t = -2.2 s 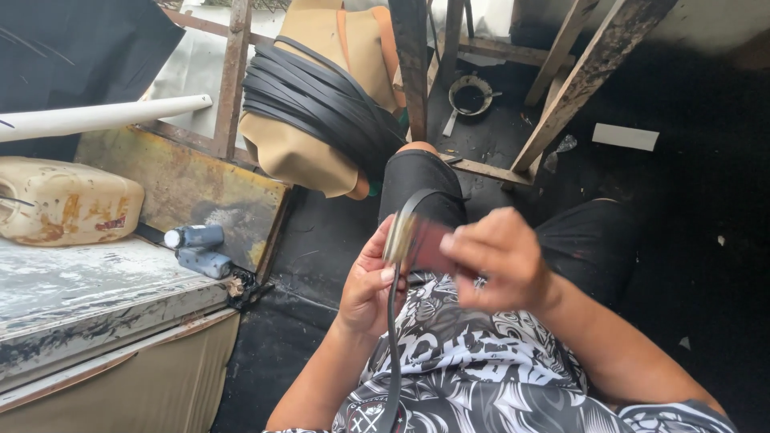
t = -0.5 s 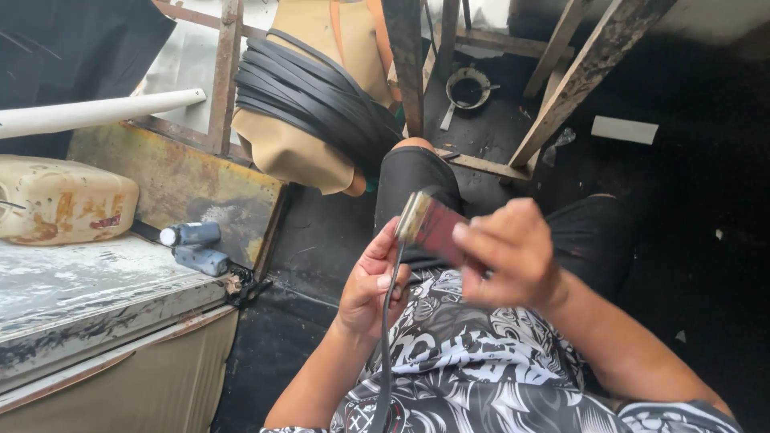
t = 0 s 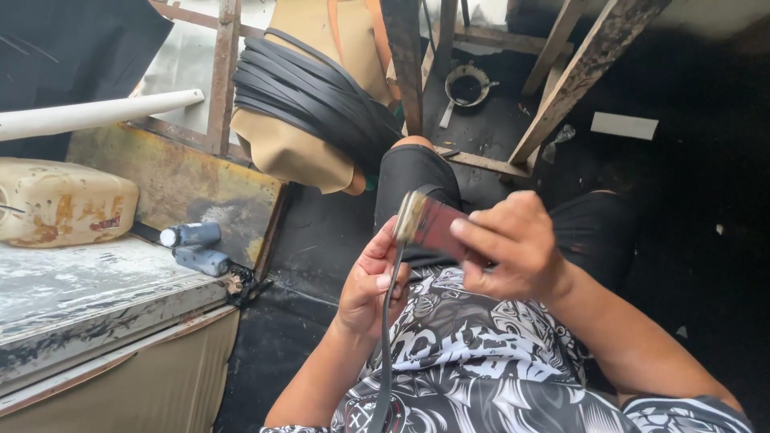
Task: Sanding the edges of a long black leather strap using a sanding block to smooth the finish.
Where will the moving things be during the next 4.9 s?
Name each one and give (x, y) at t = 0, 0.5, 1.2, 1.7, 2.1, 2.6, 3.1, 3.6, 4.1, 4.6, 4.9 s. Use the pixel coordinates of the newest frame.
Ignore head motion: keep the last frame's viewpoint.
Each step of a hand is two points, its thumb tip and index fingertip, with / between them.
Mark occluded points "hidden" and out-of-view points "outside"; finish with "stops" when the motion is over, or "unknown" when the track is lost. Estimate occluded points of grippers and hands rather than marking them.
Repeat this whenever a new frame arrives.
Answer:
long black leather strap: (387, 301) (387, 309) (396, 269) (391, 309) (386, 327) (391, 261) (384, 299) (382, 301) (391, 267) stops
wide reddish sanding block: (443, 229) (421, 262) (409, 307) (423, 258) (409, 292) (406, 300) (434, 233) (424, 237) (407, 302) stops
left hand: (390, 281)/(399, 221) (390, 285)/(398, 218) (393, 280)/(399, 220) (392, 286)/(400, 220) (380, 286)/(390, 223) (390, 263)/(388, 222) (387, 278)/(393, 219) (384, 280)/(391, 221) (384, 278)/(389, 218) (384, 281)/(392, 221) (392, 276)/(394, 221)
right hand: (469, 251)/(457, 228) (457, 298)/(437, 270) (441, 334)/(419, 307) (456, 301)/(432, 266) (443, 320)/(419, 287) (434, 319)/(419, 294) (456, 260)/(441, 239) (451, 263)/(434, 243) (437, 322)/(417, 297) (432, 328)/(412, 304) (438, 323)/(419, 298)

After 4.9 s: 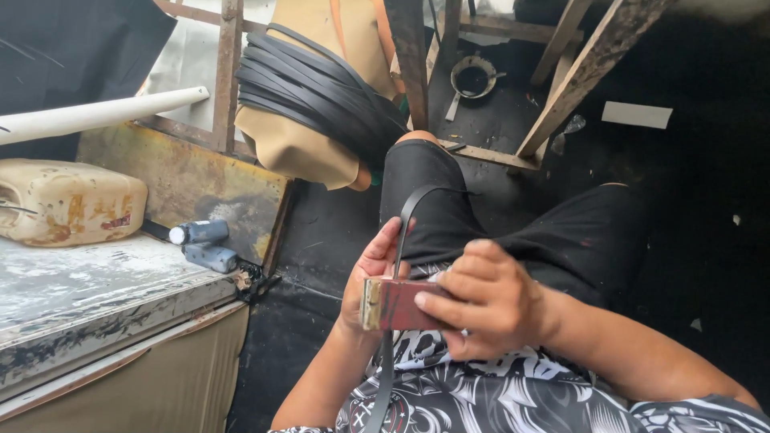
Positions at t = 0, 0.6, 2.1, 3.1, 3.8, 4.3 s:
long black leather strap: (396, 269) (391, 318) (391, 306) (389, 259) (394, 187) (393, 187)
wide reddish sanding block: (409, 306) (415, 282) (432, 204) (495, 236) outside outside
left hand: (395, 276)/(397, 221) (384, 283)/(394, 216) (390, 292)/(400, 236) (387, 244)/(387, 195) (396, 204)/(390, 167) (396, 210)/(390, 174)
right hand: (442, 325)/(422, 300) (449, 306)/(423, 283) (458, 204)/(452, 179) (500, 239)/(480, 218) outside outside

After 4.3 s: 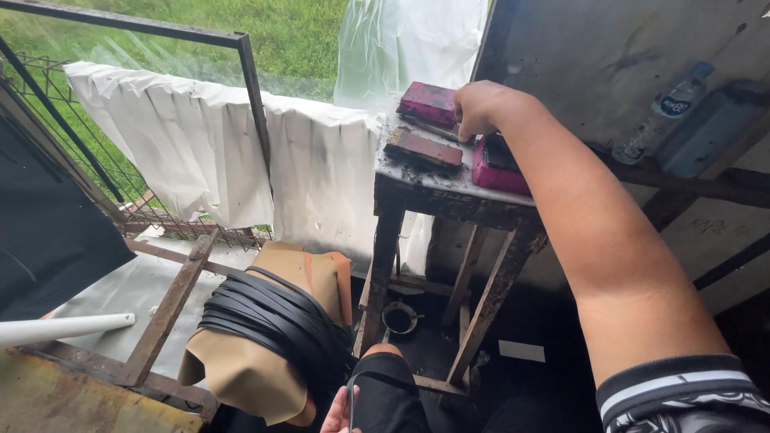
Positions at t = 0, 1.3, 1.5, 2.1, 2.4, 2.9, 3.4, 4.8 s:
long black leather strap: (351, 403) outside outside outside outside outside outside outside
left hand: (355, 428)/(348, 389) outside/(362, 411) outside/(367, 411) outside/(382, 424) outside/(390, 422) outside/(388, 417) outside/(388, 428) outside/(422, 429)
right hand: (461, 137)/(458, 122) outside outside (438, 432)/(425, 405) outside/(414, 410) outside/(412, 418) outside outside/(418, 424)

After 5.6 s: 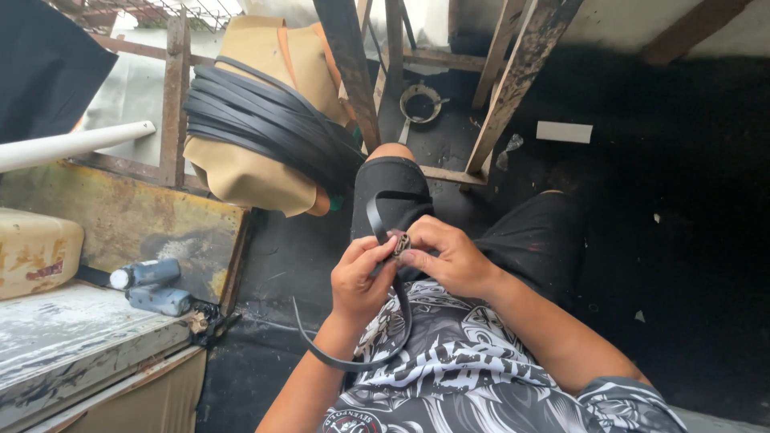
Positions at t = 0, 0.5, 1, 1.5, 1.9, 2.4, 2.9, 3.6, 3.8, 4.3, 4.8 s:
long black leather strap: (404, 307) (378, 316) (336, 337) (331, 335) (359, 295) (371, 280) (385, 216) (396, 210) (400, 207) (403, 207) (409, 205)
piece of reddish sandpaper: (398, 243) (429, 268) (429, 237) (415, 231) (427, 259) (415, 240) (473, 172) outside outside outside outside
thin dark sanding stick: (402, 244) (407, 264) (404, 243) (398, 234) (400, 264) (399, 242) (364, 239) (385, 231) (390, 226) (393, 226) (399, 224)
left hand: (395, 255)/(392, 241) (399, 237)/(410, 237) (383, 215)/(398, 212) (382, 210)/(393, 208) (391, 222)/(416, 217) (407, 244)/(415, 228) (361, 241)/(388, 230) (383, 244)/(400, 231) (394, 238)/(404, 226) (400, 243)/(407, 225) (404, 232)/(413, 221)
right hand: (401, 253)/(408, 256) (439, 251)/(446, 259) (411, 217)/(412, 222) (417, 235)/(422, 240) (411, 268)/(416, 279) (402, 264)/(412, 267) (496, 183)/(480, 189) outside outside outside outside

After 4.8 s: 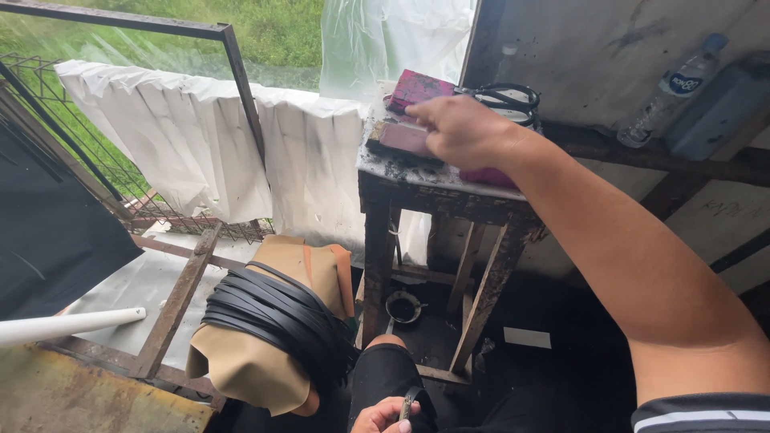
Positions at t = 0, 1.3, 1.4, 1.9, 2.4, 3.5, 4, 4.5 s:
long black leather strap: (414, 392) outside outside outside (373, 424) outside outside outside
wide reddish sanding block: (407, 141) (433, 231) (428, 257) (422, 395) (430, 177) outside (560, 343) (450, 409)
piece of reddish sandpaper: (408, 138) (451, 235) (448, 262) (434, 403) (432, 187) (628, 430) (565, 340) (460, 394)
thin dark sanding stick: (405, 411) (393, 425) (396, 427) outside (389, 218) outside (547, 321) hidden
left hand: (411, 420)/(418, 409) (399, 406)/(407, 390) (400, 406)/(409, 392) (406, 423)/(422, 421) (365, 387)/(394, 370) (369, 429)/(368, 396) (396, 427)/(397, 401) (455, 411)/(454, 393)
right hand: (437, 135)/(407, 109) (460, 247)/(439, 221) (456, 271)/(436, 249) (453, 417)/(405, 389) (438, 209)/(424, 181) (629, 428)/(633, 428) (565, 340)/(567, 337) (472, 425)/(457, 421)

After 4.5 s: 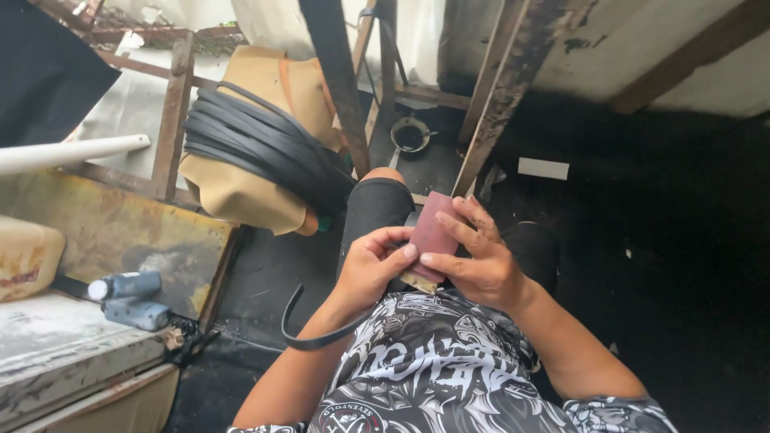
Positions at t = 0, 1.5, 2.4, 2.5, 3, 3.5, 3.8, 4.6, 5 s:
long black leather strap: (359, 322) (355, 334) (372, 296) (374, 296) (373, 303) (361, 315) (366, 305) (370, 300) (371, 298)
wide reddish sanding block: (431, 243) (415, 258) (426, 232) (415, 234) (396, 254) (383, 277) (390, 261) (410, 241) (404, 242)
piece of reddish sandpaper: (434, 236) (415, 253) (424, 230) (415, 236) (399, 252) (385, 276) (393, 259) (408, 240) (401, 240)
left hand: (427, 251)/(430, 232) (390, 251)/(401, 252) (376, 265)/(369, 227) (375, 269)/(369, 232) (376, 290)/(373, 240) (361, 300)/(372, 235) (365, 300)/(373, 232) (373, 274)/(372, 244) (374, 275)/(374, 263)
right hand: (441, 267)/(425, 263) (413, 250)/(410, 240) (439, 247)/(430, 221) (418, 267)/(427, 228) (400, 276)/(402, 244) (395, 308)/(390, 275) (397, 285)/(395, 253) (431, 248)/(410, 237) (421, 248)/(403, 237)

